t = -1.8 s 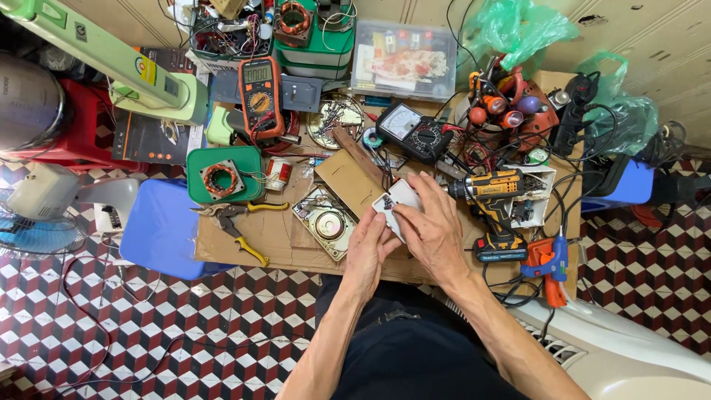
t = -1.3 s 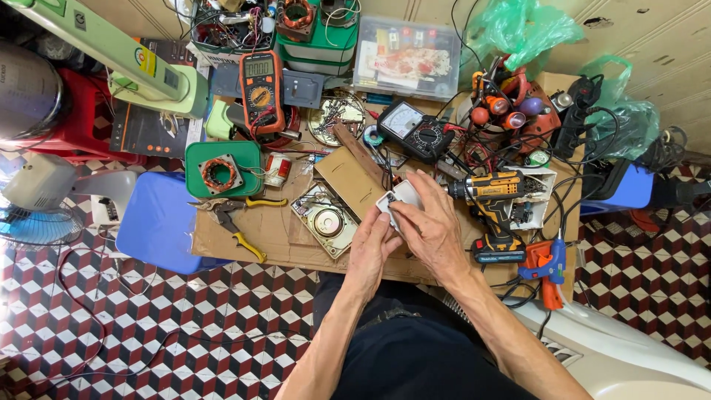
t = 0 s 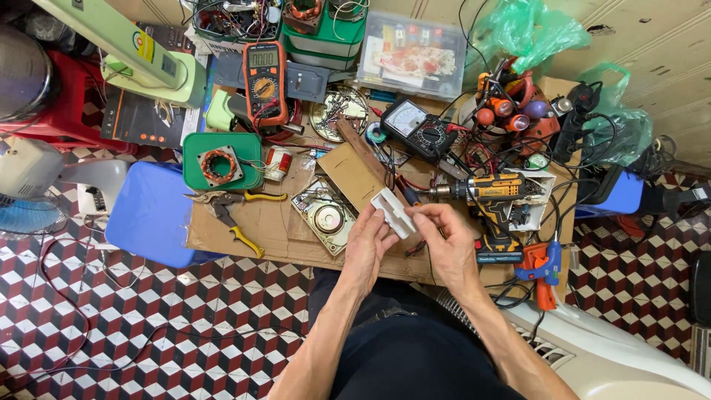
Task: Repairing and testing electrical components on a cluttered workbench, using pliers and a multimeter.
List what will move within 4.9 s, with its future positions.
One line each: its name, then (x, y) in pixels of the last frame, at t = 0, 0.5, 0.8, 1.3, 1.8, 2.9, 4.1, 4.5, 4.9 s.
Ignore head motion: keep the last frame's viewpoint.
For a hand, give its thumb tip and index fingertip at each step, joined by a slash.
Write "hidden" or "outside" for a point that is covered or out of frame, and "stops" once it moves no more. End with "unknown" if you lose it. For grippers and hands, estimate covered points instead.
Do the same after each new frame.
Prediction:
small white plastic box: (393, 213) (389, 204) (392, 162) (394, 131) (389, 139) (398, 147) (389, 106) (403, 45) (403, 45)
left hand: (379, 211)/(386, 199) (384, 206)/(388, 194) (387, 167)/(392, 157) (399, 154)/(402, 138) (392, 156)/(397, 139) (402, 165)/(401, 148) (385, 115)/(384, 112) (396, 91)/(386, 83) (404, 168)/(413, 169)
right hand: (420, 217)/(413, 210) (419, 212)/(414, 207) (427, 203)/(425, 197) (426, 164)/(421, 162) (416, 165)/(411, 162) (415, 178)/(415, 166) (418, 195)/(412, 193) (426, 214)/(421, 214) (423, 170)/(411, 164)

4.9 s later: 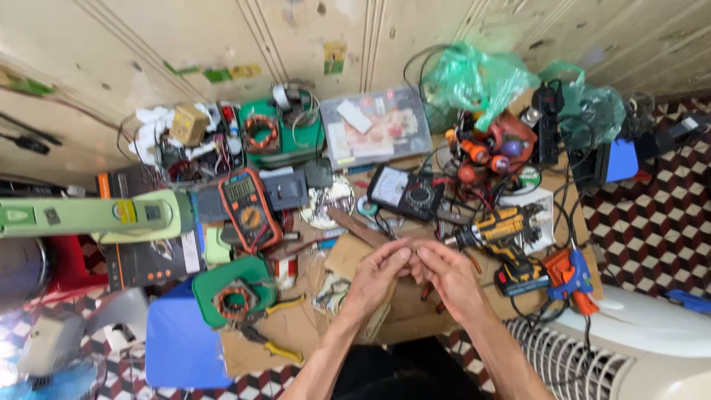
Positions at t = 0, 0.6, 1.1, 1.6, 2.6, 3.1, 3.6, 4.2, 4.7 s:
tiny wire-lead component: (410, 249) (408, 289) (403, 313) (360, 297) hidden hidden hidden hidden hidden
left hand: (405, 257)/(412, 247) (407, 306)/(408, 290) (378, 324)/(379, 309) (343, 301)/(344, 290) (350, 245)/(350, 240) (352, 241)/(353, 232) (291, 334)/(287, 319) (285, 358)/(279, 347) (294, 369)/(290, 359)
right hand: (424, 251)/(409, 246) (415, 286)/(403, 271) (428, 311)/(412, 307) (373, 300)/(367, 298) (413, 286)/(407, 285) (390, 224)/(386, 216) (379, 212)/(380, 205) (379, 215)/(382, 208) (386, 218)/(392, 214)

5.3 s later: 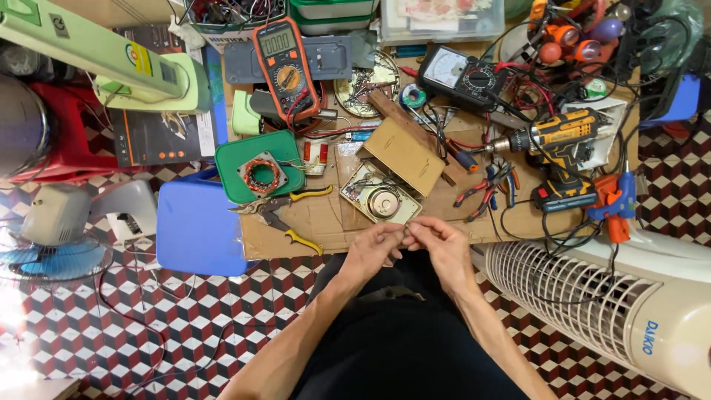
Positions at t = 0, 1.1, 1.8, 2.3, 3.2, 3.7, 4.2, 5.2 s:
tiny wire-lead component: (405, 227) (404, 231) (406, 229) (408, 228) (408, 227) (409, 229) (417, 233) (479, 222)
left hand: (398, 238)/(402, 232) (397, 233)/(401, 235) (399, 230)/(402, 229) (402, 231)/(405, 229) (400, 229)/(402, 228) (402, 230)/(406, 231) (410, 235)/(414, 236) (459, 220)/(457, 220)
right hand: (416, 228)/(410, 223) (409, 238)/(405, 232) (411, 238)/(409, 229) (413, 237)/(412, 228) (415, 237)/(414, 226) (415, 239)/(415, 225) (424, 241)/(419, 233) (503, 233)/(500, 230)

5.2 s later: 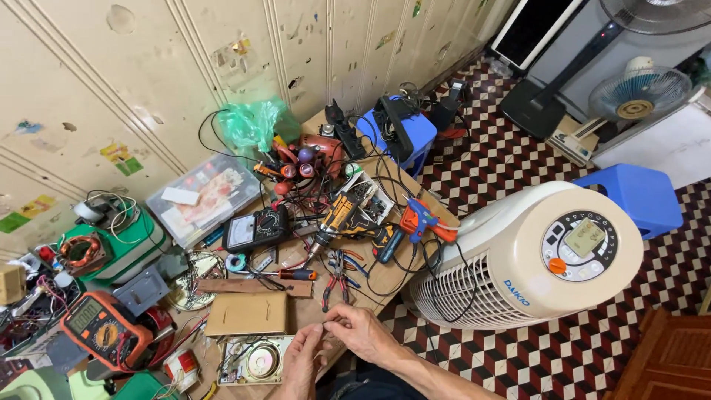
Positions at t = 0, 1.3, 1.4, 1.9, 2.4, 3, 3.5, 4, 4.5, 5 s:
tiny wire-lead component: (323, 324) hidden hidden hidden hidden (316, 348) (325, 360) hidden hidden hidden
left hand: (318, 330)/(322, 329) (325, 348)/(334, 343) (322, 349)/(333, 341) outside/(301, 397) outside/(310, 399) (310, 365)/(310, 351) (318, 377)/(310, 368) outside outside outside
right hand: (328, 326)/(329, 323) (344, 300)/(344, 301) (343, 290)/(343, 290) (309, 308)/(310, 309) (326, 298)/(324, 302) (322, 345)/(322, 333) (335, 354)/(332, 348) (324, 395)/outside (299, 384)/(298, 387) (296, 396)/(300, 388)

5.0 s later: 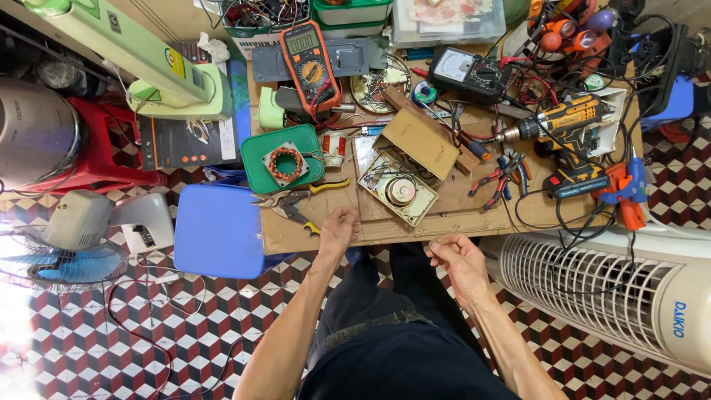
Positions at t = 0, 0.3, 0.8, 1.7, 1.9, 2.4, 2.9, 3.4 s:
left hand: (355, 214)/(357, 213) (361, 195)/(356, 189) (385, 171)/(380, 166) outside outside outside outside outside
right hand: (434, 245)/(438, 242) (441, 240)/(448, 230) (464, 237)/(467, 225) (665, 52)/(624, 67) outside outside outside outside

